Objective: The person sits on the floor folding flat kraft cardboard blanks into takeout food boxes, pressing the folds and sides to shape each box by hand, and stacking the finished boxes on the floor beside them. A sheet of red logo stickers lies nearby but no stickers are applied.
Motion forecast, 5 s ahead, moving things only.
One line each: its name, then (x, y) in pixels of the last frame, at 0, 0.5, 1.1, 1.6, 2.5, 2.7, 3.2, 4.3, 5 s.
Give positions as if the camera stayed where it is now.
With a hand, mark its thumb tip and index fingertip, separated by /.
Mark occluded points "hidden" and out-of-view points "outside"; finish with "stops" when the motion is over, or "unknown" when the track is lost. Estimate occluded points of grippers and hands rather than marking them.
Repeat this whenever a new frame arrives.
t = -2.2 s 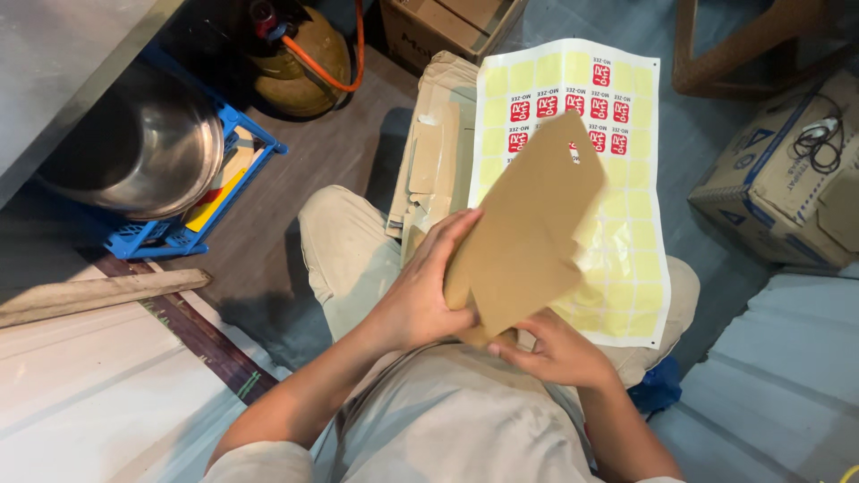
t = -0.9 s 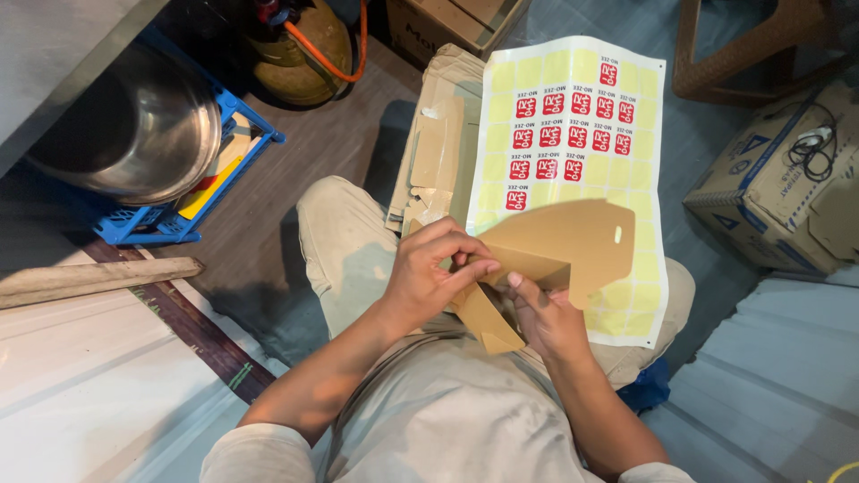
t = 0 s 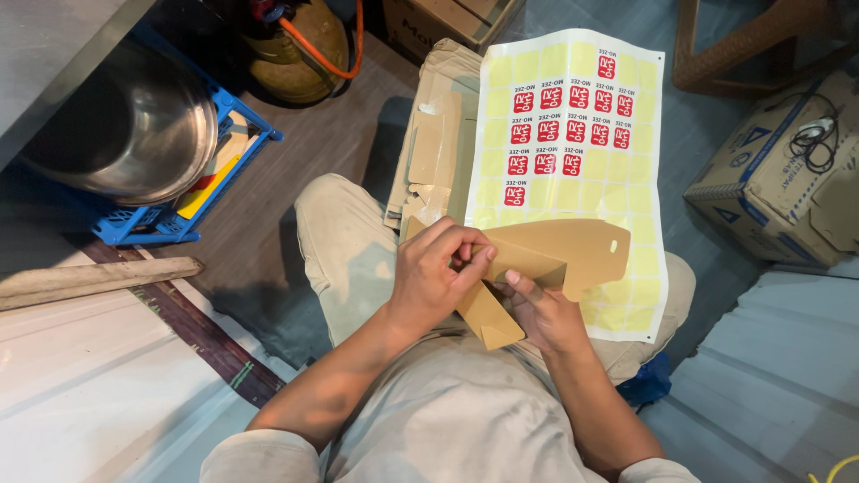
kraft cardboard takeout box: (540, 272) (533, 272) (527, 271) (526, 275) (525, 267) (527, 263) (526, 265) (488, 203) (515, 317)
left hand: (490, 248)/(482, 245) (490, 252)/(485, 247) (488, 267)/(477, 250) (492, 275)/(475, 259) (496, 269)/(490, 227) (494, 273)/(491, 228) (475, 274)/(495, 228) (448, 259)/(442, 194) (474, 343)/(519, 258)
right hand: (514, 274)/(514, 247) (524, 267)/(522, 244) (519, 273)/(515, 247) (520, 278)/(517, 251) (522, 273)/(517, 242) (522, 275)/(516, 241) (516, 286)/(505, 235) (556, 271)/(550, 237) (524, 323)/(515, 313)

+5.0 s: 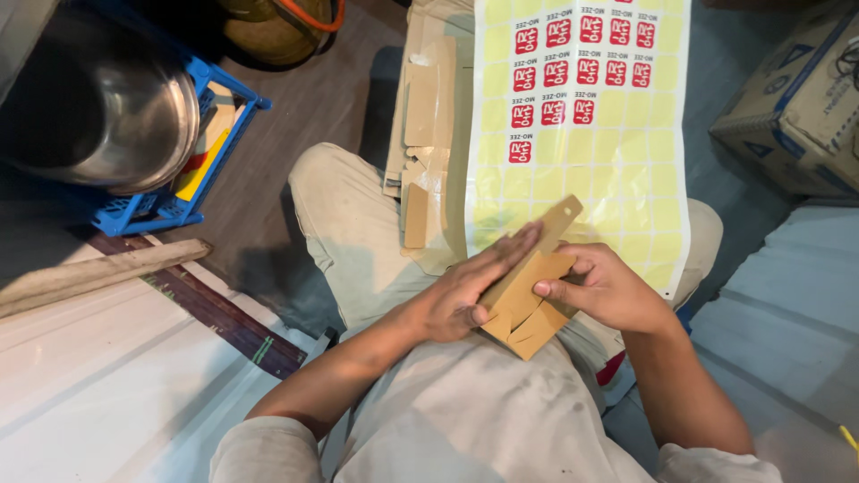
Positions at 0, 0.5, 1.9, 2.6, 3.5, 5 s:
kraft cardboard takeout box: (530, 284) (506, 299) (493, 314) (495, 312) stops
left hand: (486, 321)/(531, 222) (509, 280)/(538, 240) (471, 297)/(511, 255) (481, 291)/(517, 244) (484, 290)/(516, 249) (496, 293)/(503, 252)
right hand: (540, 288)/(529, 277) (508, 294)/(522, 295) (497, 304)/(506, 302) (497, 302)/(497, 297) (495, 304)/(510, 304) (504, 312)/(501, 306)

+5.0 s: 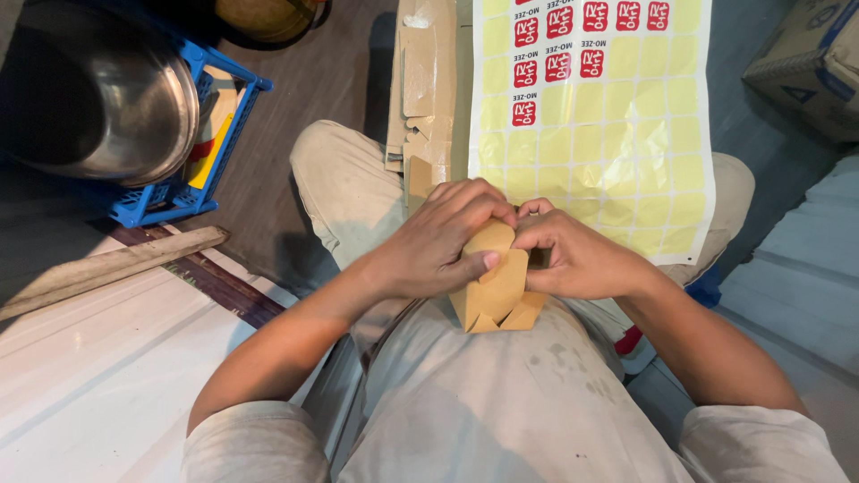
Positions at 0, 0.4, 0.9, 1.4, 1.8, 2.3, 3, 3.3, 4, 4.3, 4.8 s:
kraft cardboard takeout box: (497, 279) (492, 286) (506, 204) (530, 191) (525, 175) (522, 172) (497, 213) (488, 227) (470, 247) (465, 253) (462, 266)
left hand: (500, 263)/(507, 220) (483, 300)/(494, 243) (456, 242)/(448, 225) (498, 260)/(489, 236) (506, 248)/(492, 215) (508, 235)/(502, 212) (488, 253)/(504, 248) (485, 267)/(498, 259) (494, 280)/(504, 258) (484, 278)/(491, 262) (491, 300)/(490, 274)
right hand: (512, 282)/(509, 277) (513, 301)/(506, 291) (536, 248)/(602, 190) (507, 265)/(543, 191) (501, 250)/(538, 187) (495, 243)/(536, 189) (511, 290)/(511, 217) (510, 310)/(502, 229) (505, 312)/(503, 231) (504, 314)/(500, 239) (498, 327)/(492, 244)

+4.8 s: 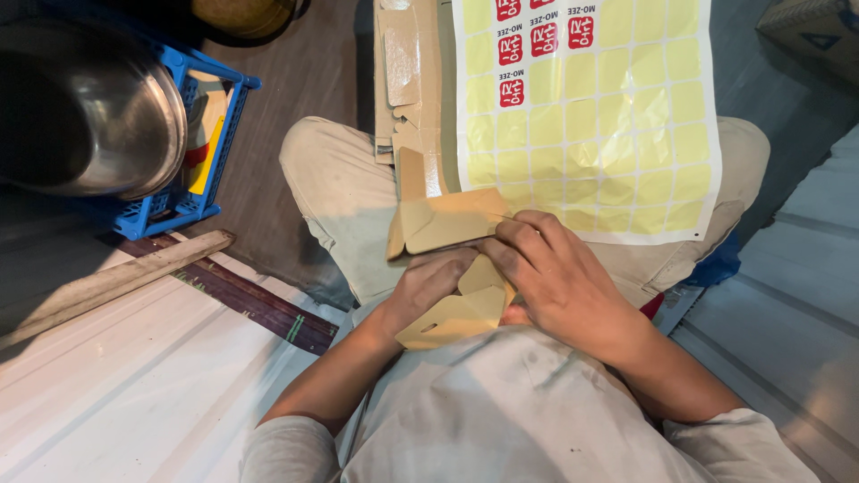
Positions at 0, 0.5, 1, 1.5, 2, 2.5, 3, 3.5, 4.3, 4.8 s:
kraft cardboard takeout box: (454, 262) (466, 267) (466, 269) (504, 221) (496, 230) (507, 203) (534, 178) (555, 124) (561, 128) (562, 129)
left hand: (486, 295)/(483, 268) (489, 315)/(483, 285) (494, 304)/(495, 272) (433, 237)/(464, 236) (507, 256)/(488, 225) (515, 233)/(496, 197) (522, 278)/(525, 262) (508, 210)/(484, 202) (503, 201)/(487, 195) (503, 196)/(490, 193)
right hand: (495, 323)/(482, 238) (478, 357)/(475, 251) (478, 352)/(484, 251) (521, 300)/(544, 208) (618, 215)/(589, 134) (571, 222)/(579, 223) (559, 209)/(540, 176) (541, 197)/(525, 196) (538, 197)/(529, 179) (536, 198)/(529, 174)

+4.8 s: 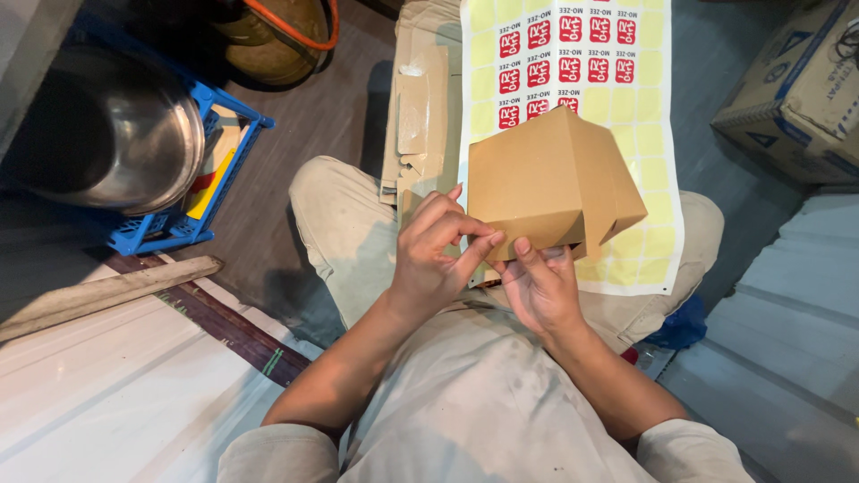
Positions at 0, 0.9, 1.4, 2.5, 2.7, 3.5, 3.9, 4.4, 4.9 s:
kraft cardboard takeout box: (550, 185) (523, 248) (504, 277) (503, 287) (503, 287) (502, 289) (503, 266) (499, 277) (601, 245)
left hand: (498, 237)/(487, 232) (487, 259)/(487, 217) (472, 296)/(484, 278) (481, 315)/(480, 297) (477, 314)/(477, 297) (483, 310)/(478, 282) (495, 300)/(475, 220) (477, 321)/(495, 200) (484, 286)/(503, 200)
right hand: (525, 242)/(520, 221) (510, 278)/(497, 268) (498, 290)/(486, 293) (497, 299)/(483, 299) (495, 300)/(482, 301) (496, 300)/(485, 311) (506, 276)/(491, 278) (501, 269)/(534, 244) (616, 234)/(573, 202)

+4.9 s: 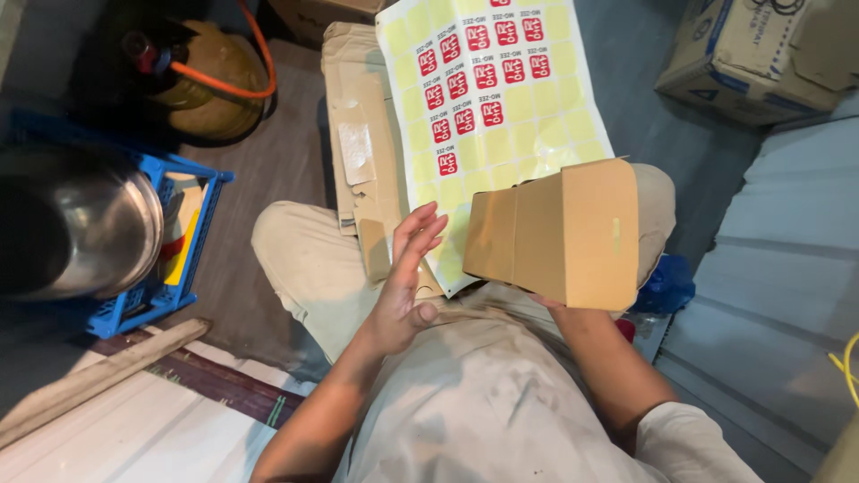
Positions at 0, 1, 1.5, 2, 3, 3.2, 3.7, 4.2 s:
kraft cardboard takeout box: (557, 235) (571, 280) (544, 206) (552, 202) (543, 202) stops
yellow sheet of red logo stickers: (497, 127) (497, 127) (512, 112) (504, 105) (514, 110) stops
red logo sticker: (447, 162) (447, 162) (447, 162) (447, 162) (447, 162) (447, 162) (451, 149) (446, 139)
left hand: (434, 307)/(443, 216) (520, 253)/(504, 195) (492, 182)/(433, 153) (436, 156)/(425, 132) (453, 148)/(448, 138) (449, 145)/(446, 135) (439, 154)/(444, 142) (438, 133)/(437, 129)
right hand: (567, 222)/(522, 198) (610, 244)/(561, 241) (597, 200)/(580, 161) (605, 191)/(587, 156) (594, 189)/(576, 164) stops

